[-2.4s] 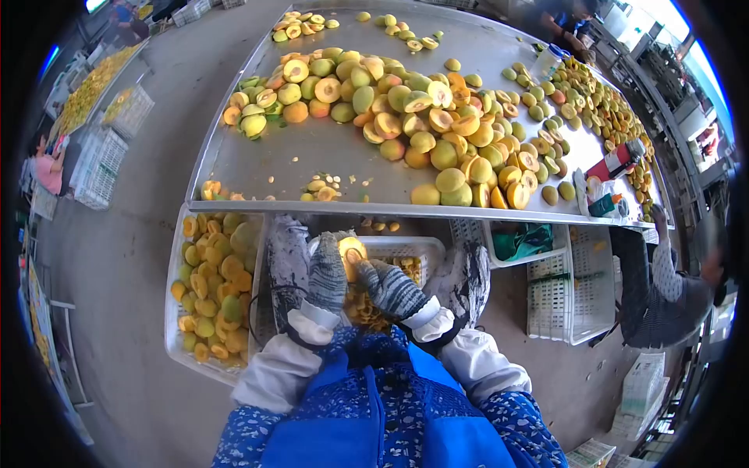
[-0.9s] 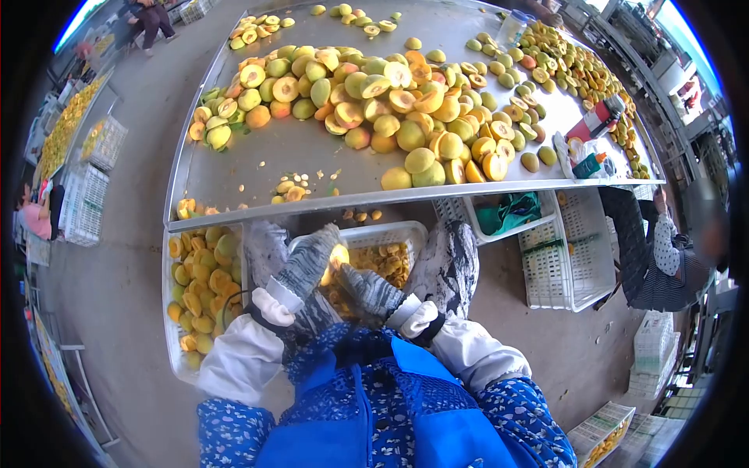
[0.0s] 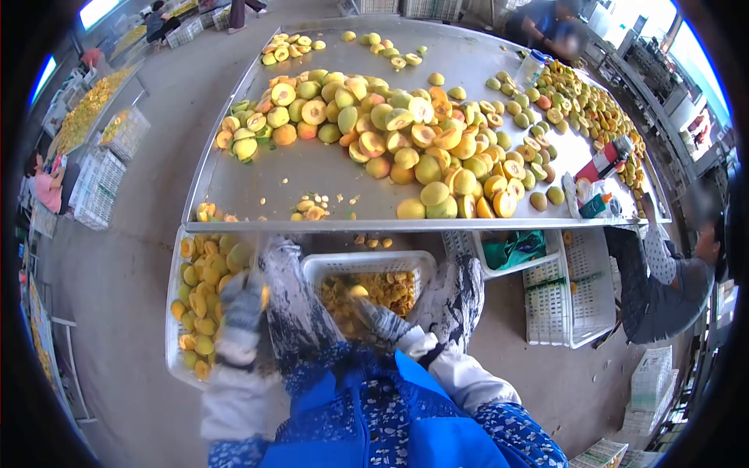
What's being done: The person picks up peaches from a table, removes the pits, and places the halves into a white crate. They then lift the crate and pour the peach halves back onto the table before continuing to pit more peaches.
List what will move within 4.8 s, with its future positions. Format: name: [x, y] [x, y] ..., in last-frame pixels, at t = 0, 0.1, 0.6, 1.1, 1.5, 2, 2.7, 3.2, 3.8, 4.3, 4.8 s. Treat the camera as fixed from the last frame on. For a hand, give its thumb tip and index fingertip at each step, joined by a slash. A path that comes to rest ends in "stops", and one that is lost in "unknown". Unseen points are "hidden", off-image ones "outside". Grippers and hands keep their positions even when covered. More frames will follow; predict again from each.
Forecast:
small pitting knife: [357, 292] [358, 313] [382, 288] [394, 273] [385, 237] [373, 272] [355, 276] hidden hidden hidden hidden
yellow peach half: hidden hidden [375, 140] [360, 160] [358, 245] [338, 265] [352, 270] [366, 275] [364, 278] [361, 281] hidden
left hand: [261, 274]/[263, 277] [254, 284]/[241, 280] [383, 148]/[365, 131] [369, 158]/[361, 145] [344, 229]/[348, 229] [346, 257]/[340, 247] [343, 261]/[349, 264] [360, 264]/[365, 265] [344, 253]/[345, 256] [359, 266]/[365, 267] [203, 298]/[191, 296]
right hand: [355, 314]/[349, 315] [360, 333]/[356, 318] [379, 290]/[367, 289] [387, 276]/[381, 273] [370, 251]/[371, 227] [373, 278]/[366, 270] [356, 302]/[355, 273] [363, 311]/[358, 285] [356, 293]/[351, 288] [371, 296]/[359, 317] [345, 336]/[343, 322]

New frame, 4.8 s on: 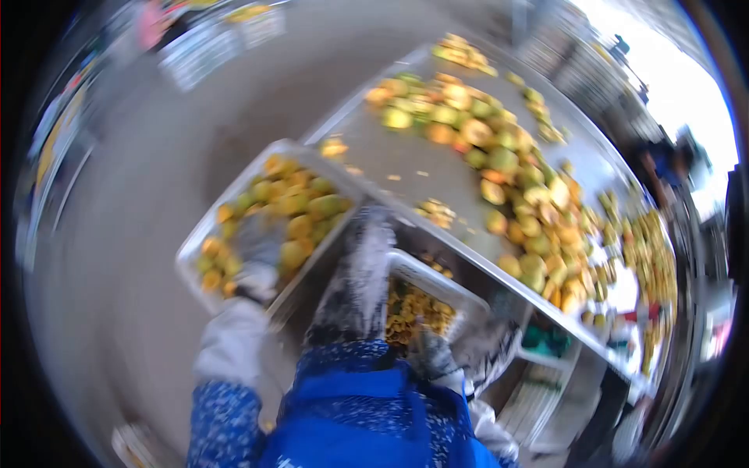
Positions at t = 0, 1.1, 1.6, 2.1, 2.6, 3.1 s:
white plastic crate of peach halves: [272, 228] [260, 229] [262, 237] [269, 238] [266, 243] [263, 240]
small pitting knife: hidden [300, 193] [316, 160] [321, 164] [319, 169] [314, 169]
left hand: [281, 224]/[266, 215] [229, 233]/[226, 221] [200, 276]/[188, 282] [201, 278]/[195, 291] [200, 286]/[192, 299] [198, 285]/[190, 299]
right hand: [409, 341]/[413, 329] [291, 197]/[306, 189] [308, 163]/[319, 159] [310, 172]/[320, 169] [309, 177]/[319, 173] [305, 177]/[314, 173]

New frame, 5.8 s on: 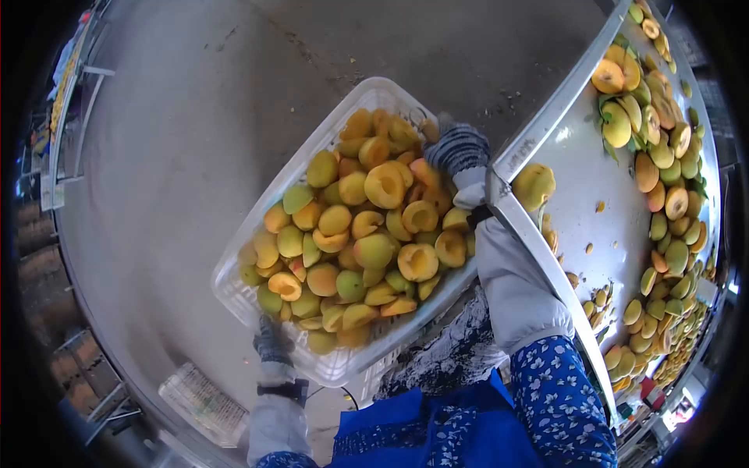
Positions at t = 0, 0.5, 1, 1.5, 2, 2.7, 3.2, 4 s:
white plastic crate of peach halves: [355, 232] [338, 224] [350, 263] stops
small pitting knife: hidden hidden [650, 398] [693, 289] [687, 280] [674, 357] [667, 371] [562, 426]
pile of peach halves: [667, 199] [667, 199] [667, 199] [638, 246] [621, 232] [633, 258] [626, 234] [617, 219]
left hand: [273, 314]/[273, 312] [269, 324]/[252, 316] [628, 407]/[655, 380] [701, 261]/[706, 241] [688, 276]/[690, 259] [632, 399]/[652, 386] [483, 389]/[475, 368] [582, 423]/[585, 410]

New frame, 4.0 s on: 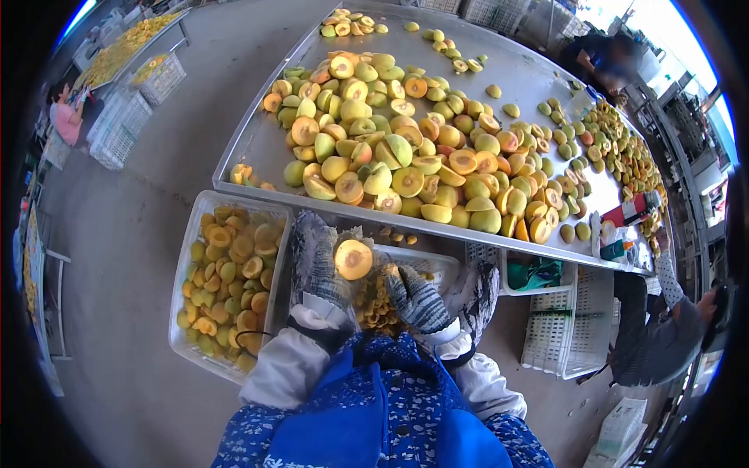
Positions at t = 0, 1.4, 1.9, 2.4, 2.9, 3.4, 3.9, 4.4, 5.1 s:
small pitting knife: [392, 274] [388, 277] [392, 279] [384, 265] [384, 269] [386, 275] [390, 284] [397, 290] [374, 303]
yellow peach half: [353, 259] [372, 265] [379, 266] [377, 258] [377, 258] [376, 263] [387, 274] [344, 265] hidden
left hand: [350, 236]/[350, 230] [369, 255]/[367, 248] [371, 252]/[378, 251] [380, 256]/[376, 239] [378, 254]/[374, 240] [361, 248]/[367, 245] [387, 255]/[391, 259] [323, 241]/[339, 243] [350, 189]/[332, 163]
right hand: [390, 281]/[391, 271] [376, 283]/[377, 275] [379, 285]/[382, 284] [382, 273]/[388, 270] [380, 276]/[389, 276] [376, 279]/[381, 277] [389, 287]/[380, 291] [413, 281]/[383, 291] [374, 304]/[367, 306]

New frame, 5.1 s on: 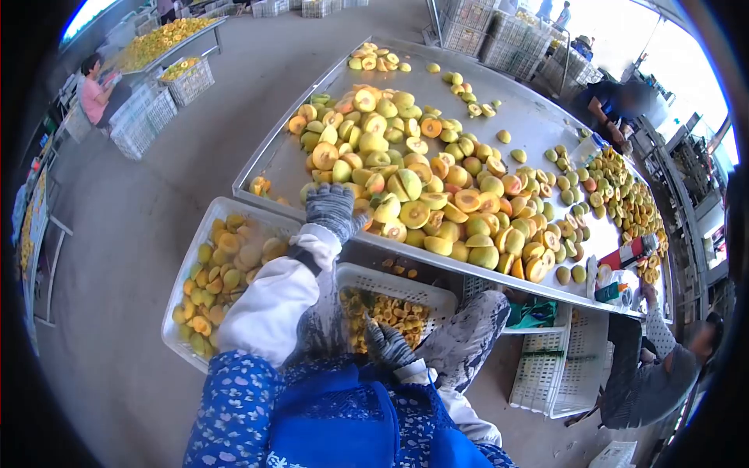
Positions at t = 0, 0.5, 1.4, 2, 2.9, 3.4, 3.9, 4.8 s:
small pitting knife: [371, 324] [395, 307] [371, 285] [377, 296] [385, 299] hidden hidden [358, 317]
yellow peach half: [357, 201] [355, 191] [369, 272] [380, 280] [388, 285] [361, 304] [347, 296] hidden
left hand: [362, 214]/[348, 188] [374, 211]/[361, 188] [356, 249]/[360, 245] [368, 252]/[382, 262] [384, 249]/[394, 275] [352, 274]/[363, 292] [333, 258]/[344, 253] [331, 204]/[306, 207]
right hand: [370, 325]/[364, 326] [392, 313]/[385, 307] [366, 295]/[381, 283] [374, 304]/[377, 294] [383, 310]/[378, 303] [359, 327]/[355, 319] [347, 333]/[342, 319] [363, 334]/[359, 319]

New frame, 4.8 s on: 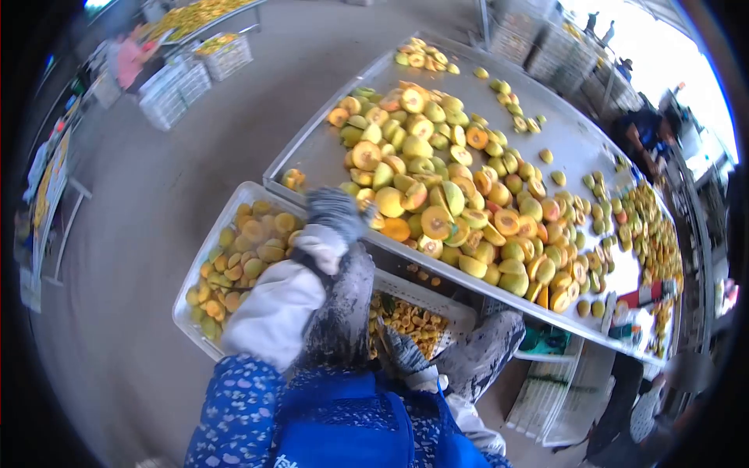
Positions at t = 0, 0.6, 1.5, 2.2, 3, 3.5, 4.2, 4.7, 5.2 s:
small pitting knife: [382, 328] [406, 319] [402, 305] [404, 312] [398, 328] [400, 331] [414, 314] [399, 295] [393, 301]
yellow peach half: [363, 214] [358, 212] [403, 294] [410, 298] [409, 308] hidden hidden hidden hidden
yellow peach half: hidden hidden [369, 205] [369, 205] [369, 205] [369, 205] [361, 206] [396, 286] [400, 291]
left hand: [370, 211]/[343, 210] [356, 206]/[355, 195] [401, 278]/[402, 266] [411, 281]/[419, 285] [411, 293]/[409, 285] [346, 202]/[328, 176] [369, 202]/[363, 188] [382, 262]/[393, 263] [386, 268]/[392, 261]
right hand: [383, 344]/[382, 331] [406, 328]/[396, 328] [402, 310]/[408, 311] [407, 318]/[395, 317] [405, 322]/[384, 321] [408, 324]/[394, 345] [413, 316]/[401, 308] [398, 307]/[405, 295] [388, 313]/[397, 303]

